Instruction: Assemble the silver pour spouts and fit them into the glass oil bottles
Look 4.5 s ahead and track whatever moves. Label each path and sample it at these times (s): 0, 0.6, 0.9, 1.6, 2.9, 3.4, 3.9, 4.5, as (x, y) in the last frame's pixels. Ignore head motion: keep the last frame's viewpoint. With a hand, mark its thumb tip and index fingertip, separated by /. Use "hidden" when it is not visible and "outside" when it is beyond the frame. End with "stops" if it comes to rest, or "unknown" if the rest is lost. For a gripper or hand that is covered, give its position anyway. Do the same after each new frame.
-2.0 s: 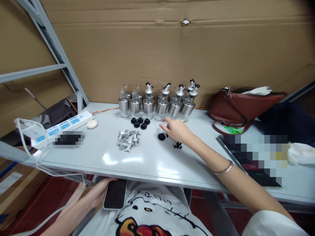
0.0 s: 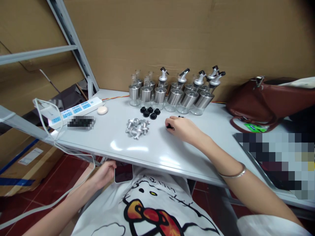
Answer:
black smartphone: (124, 171) (124, 172) (121, 177) (137, 178) (105, 126) (97, 134) stops
black rubber stopper: (170, 126) (161, 117) (163, 120) stops
silver pour spout with black stopper: hidden hidden hidden (183, 115) (177, 115) (178, 118) (177, 123) (170, 118)
left hand: (116, 168)/(114, 164) (117, 168)/(115, 163) (121, 164)/(121, 161) (152, 174)/(151, 171) (110, 128)/(103, 116) (162, 112)/(157, 107) (179, 128)/(169, 123) (171, 119)/(171, 112)
right hand: (171, 127)/(168, 127) (162, 120)/(161, 116) (163, 120)/(162, 118) (179, 115)/(177, 112) (175, 121)/(172, 111) (172, 125)/(171, 108) (183, 111)/(181, 116) (189, 118)/(188, 120)

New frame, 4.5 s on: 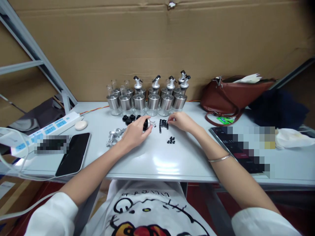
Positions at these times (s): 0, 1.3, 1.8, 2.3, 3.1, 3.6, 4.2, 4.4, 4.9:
silver pour spout with black stopper: (149, 125) (153, 130) (150, 129) (149, 132) (151, 122) (160, 84) (172, 32) (176, 12) (166, 93)
glass oil bottle with steel sleeve: hidden hidden hidden hidden hidden hidden (166, 80) (168, 58) (152, 133)
black spout lever: (167, 123) (158, 125) (153, 124) (153, 127) (156, 116) hidden hidden hidden hidden
left hand: (150, 126)/(150, 119) (157, 136)/(154, 123) (151, 135)/(154, 122) (150, 136)/(151, 127) (154, 132)/(150, 120) (164, 153)/(171, 148) (161, 145)/(167, 134) (164, 144)/(156, 122) (140, 118)/(166, 135)
right hand: (169, 121)/(169, 123) (156, 122)/(160, 123) (155, 131)/(157, 125) (152, 134)/(157, 127) (153, 118)/(157, 114) (166, 75)/(168, 71) (168, 68)/(169, 67) (172, 31)/(171, 29) (159, 98)/(151, 96)

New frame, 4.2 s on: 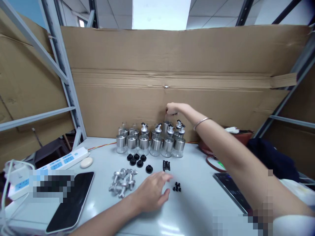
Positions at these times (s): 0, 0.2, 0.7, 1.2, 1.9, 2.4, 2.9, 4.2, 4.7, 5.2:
black smartphone: (72, 200) (72, 200) (72, 200) (72, 200) (72, 200) (72, 200) (72, 200) (72, 200) (74, 197) (76, 189)
silver pour spout with black stopper: (170, 101) (171, 93) (169, 143) (167, 151) (165, 141) (156, 148) (152, 147) (186, 122) (171, 129) (168, 129)
glass oil bottle with steel sleeve: (167, 127) (168, 114) (159, 176) (159, 185) (157, 183) (157, 185) (155, 183) (177, 141) (169, 143) (166, 143)
black spout lever: hidden hidden hidden hidden hidden hidden hidden (187, 115) (172, 123) (168, 123)
left hand: (167, 192)/(172, 179) (171, 191)/(161, 164) (148, 160)/(172, 180) (156, 169)/(174, 194) (156, 170)/(167, 190) (156, 170)/(167, 191) (153, 165)/(165, 186) (100, 191)/(99, 175) (73, 216)/(76, 215) (78, 195)/(79, 196)
right hand: (168, 118)/(168, 117) (170, 101)/(169, 99) (165, 146)/(159, 144) (163, 156)/(158, 155) (160, 145)/(154, 136) (154, 144)/(149, 148) (146, 164)/(149, 145) (178, 128)/(191, 113) (168, 132)/(174, 123) (164, 133)/(169, 124)

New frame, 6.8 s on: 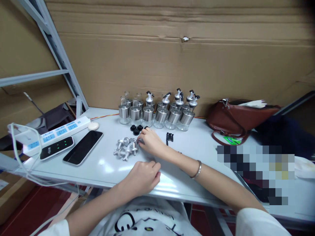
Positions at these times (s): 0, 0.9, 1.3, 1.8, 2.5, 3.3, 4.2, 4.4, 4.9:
silver pour spout: (138, 142) (162, 149) (166, 160) (163, 158) (161, 163) stops
small black spout cap: hidden hidden hidden hidden (174, 148) (168, 156) stops
left hand: (157, 172)/(155, 174) (157, 166)/(153, 157) (164, 174)/(168, 164) (163, 169)/(165, 164) (158, 170)/(160, 165) (158, 168)/(159, 165) (158, 167)/(157, 162) (158, 168)/(158, 164) (160, 169)/(156, 161)
right hand: (140, 142)/(139, 141) (166, 149)/(163, 142) (169, 161)/(162, 156) (179, 157)/(176, 157) (174, 153)/(175, 149) (170, 163)/(169, 156) (169, 158)/(167, 155) (170, 158)/(159, 150) (168, 157)/(160, 157)

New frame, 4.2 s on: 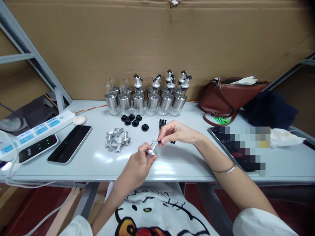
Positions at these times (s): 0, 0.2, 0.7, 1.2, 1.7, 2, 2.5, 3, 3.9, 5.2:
black rubber stopper: (145, 127) (145, 127) (145, 127) (145, 127) (145, 127) (145, 127) (146, 134) (144, 140) (146, 140) (150, 146)
silver pour spout: (153, 149) (153, 149) (153, 149) (152, 143) (153, 144) (152, 128) (154, 128) (158, 148) (153, 137) (155, 143)
left hand: (151, 155)/(149, 150) (151, 156)/(150, 152) (153, 156)/(149, 149) (153, 153)/(150, 145) (152, 152)/(149, 144) (146, 148)/(137, 140) (146, 146)/(140, 135) (142, 148)/(137, 141) (142, 148)/(143, 141) (147, 151)/(151, 145)
right hand: (161, 144)/(159, 142) (162, 144)/(150, 138) (160, 144)/(152, 144) (158, 143)/(151, 140) (153, 144)/(151, 140) (149, 125)/(149, 127) (153, 122)/(156, 125) (159, 142)/(156, 143) (156, 139)/(159, 134) (159, 146)/(162, 140)

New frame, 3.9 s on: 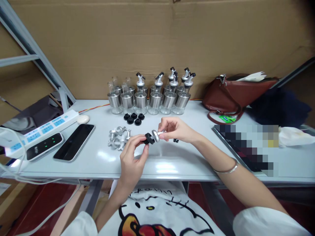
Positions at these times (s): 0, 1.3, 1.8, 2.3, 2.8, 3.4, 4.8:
black rubber stopper: (149, 138) (154, 144) (159, 147) (153, 133) (160, 125) (162, 117) (156, 124)
silver pour spout: (157, 135) (159, 141) (162, 145) (159, 134) (164, 124) (166, 116) hidden
left hand: (145, 146)/(146, 139) (150, 149)/(154, 143) (153, 151)/(159, 148) (149, 149)/(148, 139) (155, 130)/(152, 124) (162, 121)/(159, 114) (155, 129)/(151, 132)
right hand: (159, 138)/(163, 133) (163, 145)/(165, 139) (165, 149)/(167, 142) (160, 135)/(155, 133) (162, 125)/(157, 124) (164, 121)/(160, 115) (159, 131)/(157, 123)

